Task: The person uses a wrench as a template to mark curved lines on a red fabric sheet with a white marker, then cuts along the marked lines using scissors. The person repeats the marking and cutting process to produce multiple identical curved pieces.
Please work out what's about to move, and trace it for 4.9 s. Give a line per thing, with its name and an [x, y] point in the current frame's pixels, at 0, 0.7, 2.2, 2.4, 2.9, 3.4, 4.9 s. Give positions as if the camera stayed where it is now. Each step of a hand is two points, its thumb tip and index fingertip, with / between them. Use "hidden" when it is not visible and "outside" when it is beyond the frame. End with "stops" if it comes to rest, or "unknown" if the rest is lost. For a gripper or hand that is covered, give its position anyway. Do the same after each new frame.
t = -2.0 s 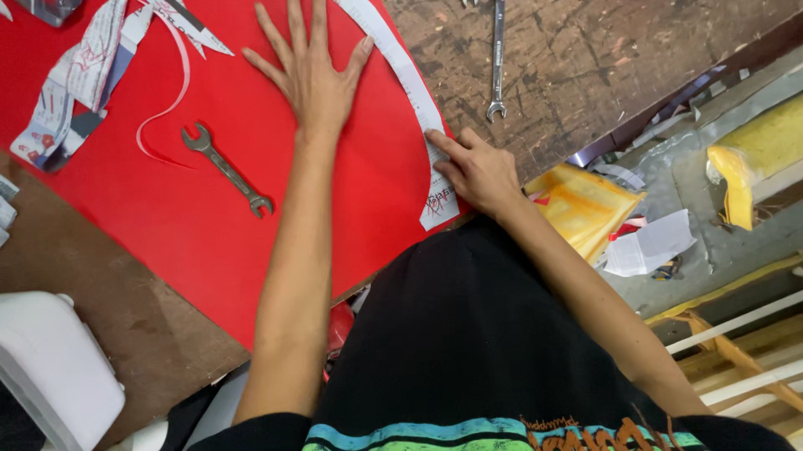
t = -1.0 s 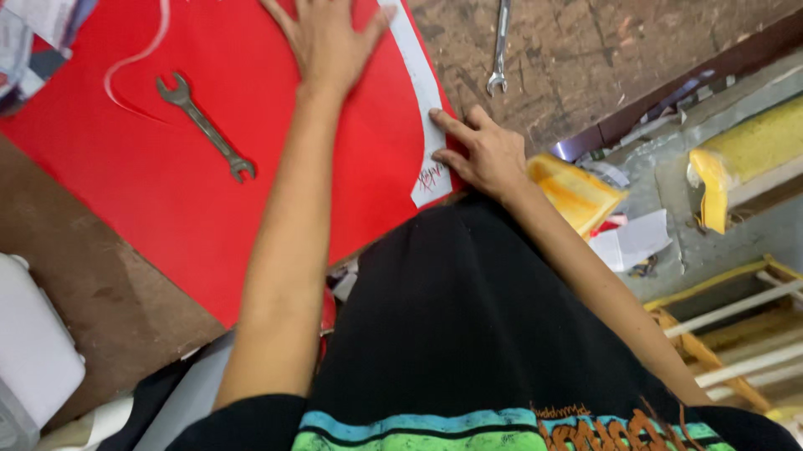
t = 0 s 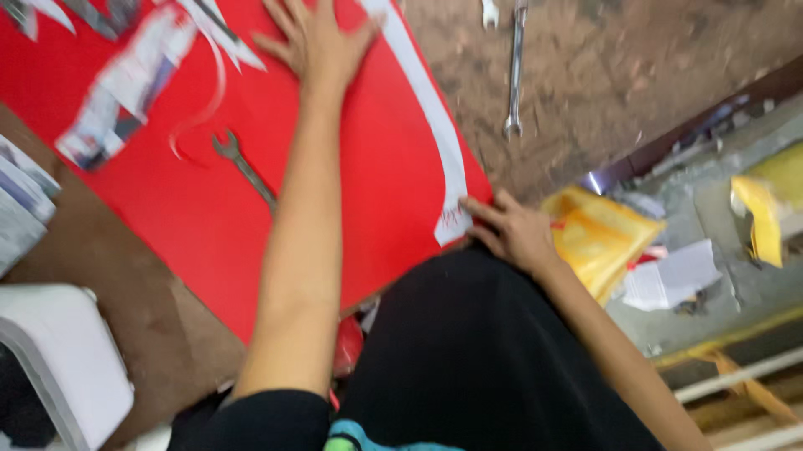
curved white paper template: [424, 90] [411, 68] [406, 56] stops
curved red fabric strip: hidden hidden hidden hidden outside outside [546, 31]
white marker stick: hidden hidden [580, 103] [611, 6] outside outside [574, 174]
left hand: [378, 17]/outside [381, 24]/outside [332, 75]/[308, 59] [314, 87]/[287, 80] [332, 122]/[301, 118] [331, 119]/[300, 112] [559, 30]/outside
right hand: [470, 231]/[465, 199] [478, 227]/[471, 196] [563, 106]/[562, 119] [594, 7]/[592, 32] outside outside [552, 190]/[542, 184]

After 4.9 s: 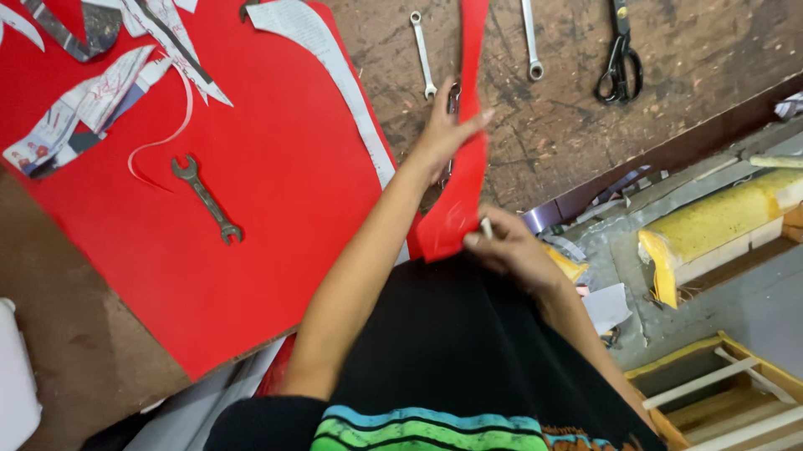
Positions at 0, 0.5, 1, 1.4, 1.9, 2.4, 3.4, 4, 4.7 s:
curved white paper template: [359, 110] [359, 110] [359, 110] [375, 140] [370, 135] [287, 131] [308, 139] [309, 149] [315, 150]
curved red fabric strip: [472, 113] [318, 142] [308, 149] [311, 165] [278, 158] stops
white marker stick: [487, 228] [417, 264] [384, 213] [397, 142] [403, 165] [375, 197] [376, 220] [372, 222] [372, 227]
right hand: [470, 239]/[463, 233] [408, 280]/[403, 275] [387, 223]/[387, 216] [380, 154]/[393, 129] [388, 177]/[386, 175] [357, 206]/[369, 210] [352, 219]/[360, 222] [349, 222]/[360, 228] [350, 224]/[365, 220]

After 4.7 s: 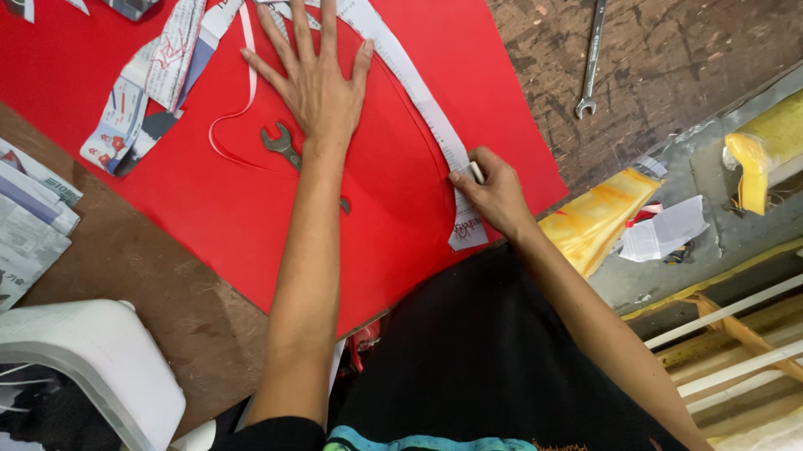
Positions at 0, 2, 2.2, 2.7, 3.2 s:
curved white paper template: [414, 88] [408, 97] [410, 100] [413, 103] [429, 121]
right hand: [451, 173]/[466, 166] [460, 200]/[458, 160] [460, 200]/[459, 159] [463, 205]/[460, 163] [466, 226]/[463, 186]

